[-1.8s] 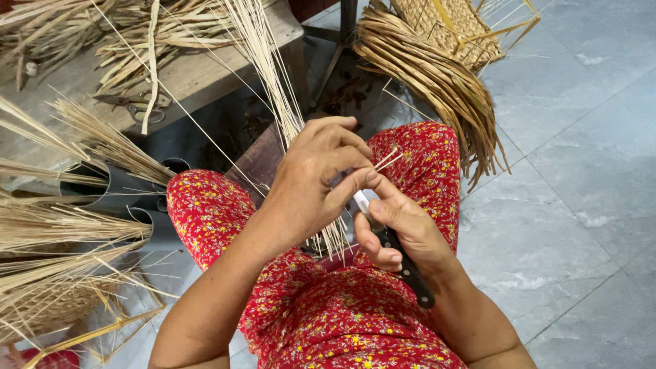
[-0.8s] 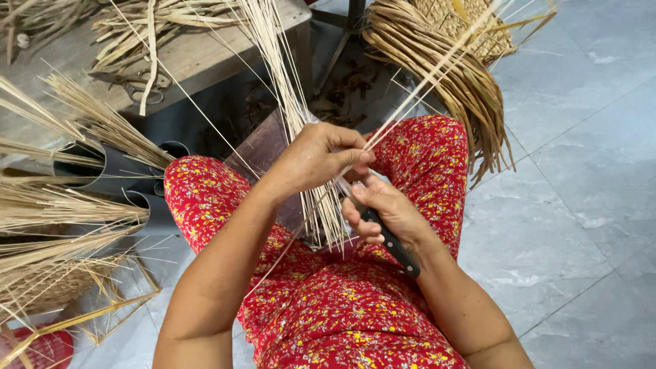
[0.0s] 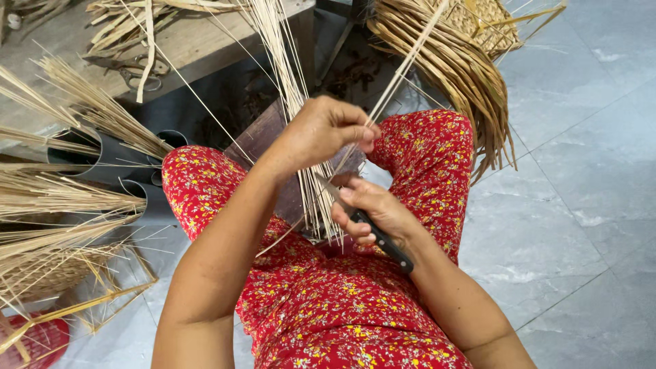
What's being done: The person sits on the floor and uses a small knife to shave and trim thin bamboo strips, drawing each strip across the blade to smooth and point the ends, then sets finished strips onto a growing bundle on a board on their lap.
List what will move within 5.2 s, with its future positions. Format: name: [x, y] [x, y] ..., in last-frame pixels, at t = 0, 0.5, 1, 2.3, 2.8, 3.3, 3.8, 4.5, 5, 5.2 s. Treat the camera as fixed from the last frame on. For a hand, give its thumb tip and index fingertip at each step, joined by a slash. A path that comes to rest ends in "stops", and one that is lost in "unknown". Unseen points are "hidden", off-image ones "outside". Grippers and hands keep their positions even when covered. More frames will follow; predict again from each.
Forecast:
small black-handled knife: [364, 221] [378, 214] [349, 235] [351, 228] [352, 221] [351, 225] [354, 223] [366, 227] [386, 211] [380, 212]
split bamboo strip: [364, 128] [367, 134] [359, 115] hidden hidden hidden hidden hidden hidden hidden
long thin bamboo strip: hidden hidden hidden [274, 109] [272, 108] [242, 159] [371, 148] [424, 126] [409, 152] [418, 143]
left hand: [370, 135]/[374, 133] [358, 156]/[363, 153] [369, 106]/[374, 106] [284, 122]/[282, 119] [279, 112]/[276, 106] [238, 136]/[240, 129] [285, 244]/[294, 233] [317, 227]/[322, 227] [278, 250]/[284, 250] [278, 247]/[287, 245]
right hand: [342, 190]/[333, 185] [358, 178]/[347, 164] [324, 207]/[315, 206] [334, 202]/[328, 198] [336, 191]/[325, 191] [330, 193]/[321, 194] [337, 209]/[324, 183] [353, 210]/[344, 199] [375, 192]/[363, 183] [367, 195]/[356, 186]

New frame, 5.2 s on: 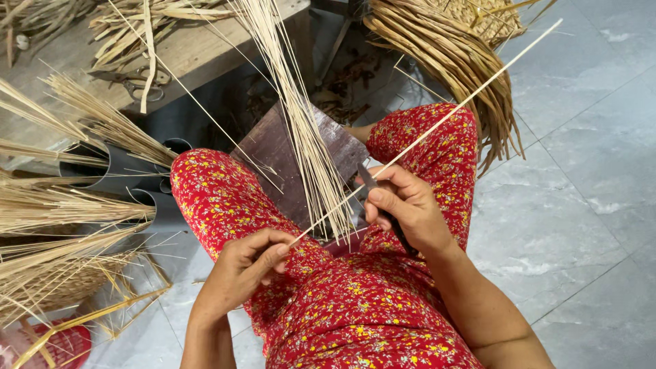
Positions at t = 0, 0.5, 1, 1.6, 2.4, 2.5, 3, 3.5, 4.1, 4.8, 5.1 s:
small black-handled knife: [386, 209] [384, 215] [432, 178] [495, 159] [390, 220] [390, 221] [408, 207] [463, 176] [520, 162] [375, 229] [382, 220]
long thin bamboo strip: [422, 137] [396, 153] [368, 184] [339, 177] [411, 137] [413, 136] [404, 156] [387, 183] [339, 175] [407, 138] [403, 145]
left hand: [286, 248]/[296, 246] [314, 233]/[321, 232] [284, 252]/[292, 250] [264, 248]/[274, 245] [327, 225]/[333, 223] [328, 228]/[334, 225] [313, 238]/[319, 237] [299, 249]/[306, 245] [273, 239]/[280, 237] [324, 221]/[329, 218] [319, 226]/[323, 223]
right hand: [373, 192]/[361, 183] [370, 194]/[358, 187] [424, 155]/[414, 147] [511, 123]/[505, 109] [374, 201]/[358, 184] [376, 203]/[361, 187] [395, 188]/[380, 173] [459, 148]/[449, 133] [540, 121]/[533, 102] [360, 213]/[343, 199] [370, 203]/[353, 189]

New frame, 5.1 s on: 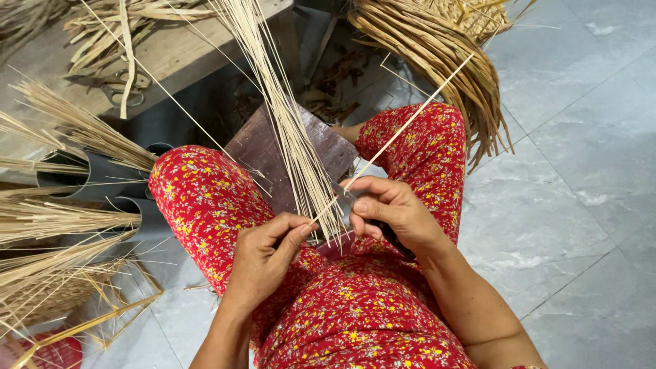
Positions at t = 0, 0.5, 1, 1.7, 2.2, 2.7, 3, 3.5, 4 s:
small black-handled knife: [371, 219] [420, 183] [455, 171] [377, 217] [404, 196] [421, 179] [469, 161] [421, 159] [403, 173]
long thin bamboo strip: [390, 142] [374, 168] [348, 146] [388, 151] [375, 168] [366, 176] [340, 184] [293, 144] [294, 137]
left hand: [307, 228]/[312, 225] [287, 245]/[291, 241] [274, 232]/[283, 230] [301, 235]/[306, 234] [289, 248]/[295, 243] [279, 253]/[285, 248] [250, 257]/[258, 253] [238, 241]/[248, 238] [241, 239]/[250, 234]
right hand: [358, 202]/[342, 189] [414, 162]/[403, 144] [457, 144]/[446, 113] [363, 201]/[345, 185] [395, 177]/[379, 160] [416, 159]/[405, 143] [469, 132]/[459, 112] [412, 154]/[410, 131] [391, 168]/[387, 151]

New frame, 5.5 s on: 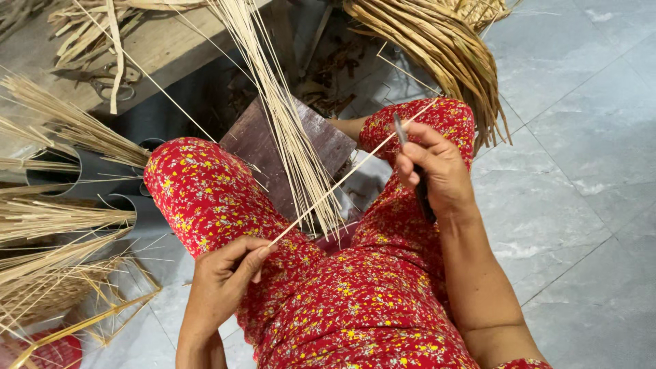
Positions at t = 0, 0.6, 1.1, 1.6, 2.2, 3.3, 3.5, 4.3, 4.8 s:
small black-handled knife: [414, 168] [351, 215] [421, 160] [343, 225] [354, 220] [379, 201] [368, 215] [409, 172] [386, 193]
long thin bamboo strip: [352, 172] [348, 161] [352, 170] [387, 123] [399, 119] [420, 113] [415, 111] [411, 127] [424, 111]
left hand: [266, 252]/[273, 246] [265, 245]/[273, 240] [267, 244]/[275, 242] [298, 216]/[304, 214] [304, 225]/[312, 223] [295, 226]/[303, 223] [302, 225]/[308, 224] [291, 233]/[297, 232] [294, 225]/[303, 223]
right hand: [409, 146]/[400, 130] [337, 198]/[319, 180] [415, 135]/[404, 121] [335, 213]/[317, 195] [342, 207]/[325, 194] [365, 180]/[351, 165] [353, 198]/[338, 182] [402, 148]/[389, 136] [374, 175]/[361, 162]

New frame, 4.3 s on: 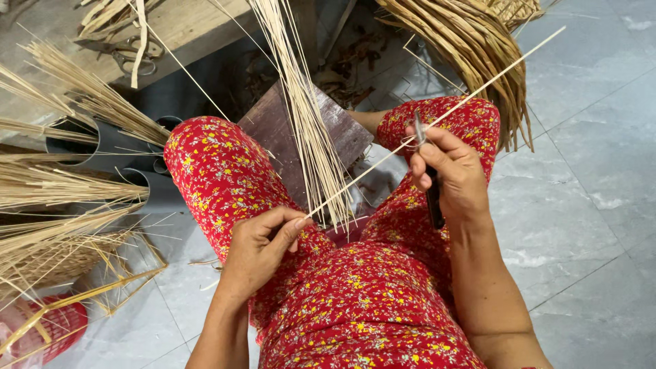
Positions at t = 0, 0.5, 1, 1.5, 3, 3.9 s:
small black-handled knife: [427, 170] [402, 189] [379, 209] [426, 170] [383, 205] [428, 172]
long thin bamboo strip: [435, 123] [451, 108] [435, 107] [441, 113] [441, 103] [445, 109]
left hand: [303, 221]/[308, 221] [307, 214]/[315, 213] [316, 215]/[323, 214] [303, 221]/[310, 220] [321, 212]/[329, 206] [310, 218]/[314, 220]
right hand: [424, 145]/[410, 131] [392, 170]/[380, 155] [365, 190]/[350, 178] [419, 145]/[406, 130] [372, 184]/[358, 171] [423, 149]/[411, 133]

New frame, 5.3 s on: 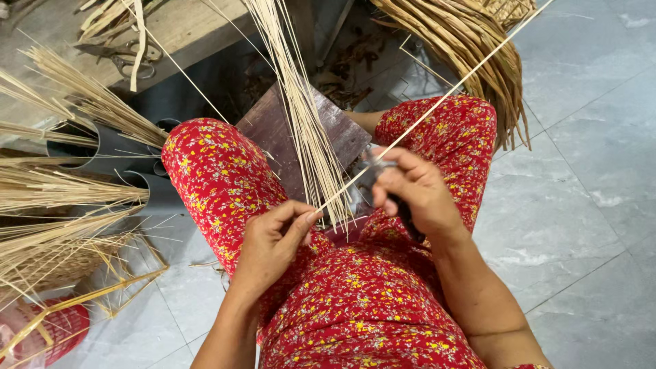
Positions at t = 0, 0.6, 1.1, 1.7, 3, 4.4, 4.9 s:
small black-handled knife: [395, 197] [363, 214] [424, 168] [378, 210] [357, 223] [379, 206] [392, 195]
long thin bamboo strip: [436, 106] [414, 123] [446, 109] [426, 102] [424, 114] [406, 102] [428, 110]
left hand: [312, 215]/[318, 215] [316, 211]/[321, 209] [309, 219]/[312, 218] [317, 212]/[324, 208] [323, 208]/[328, 206] [327, 217]/[330, 201] [300, 227]/[304, 221]
right hand: [385, 175]/[372, 156] [351, 201]/[335, 188] [419, 142]/[407, 130] [362, 190]/[350, 178] [345, 209]/[331, 192] [369, 185]/[356, 174] [383, 174]/[369, 163]

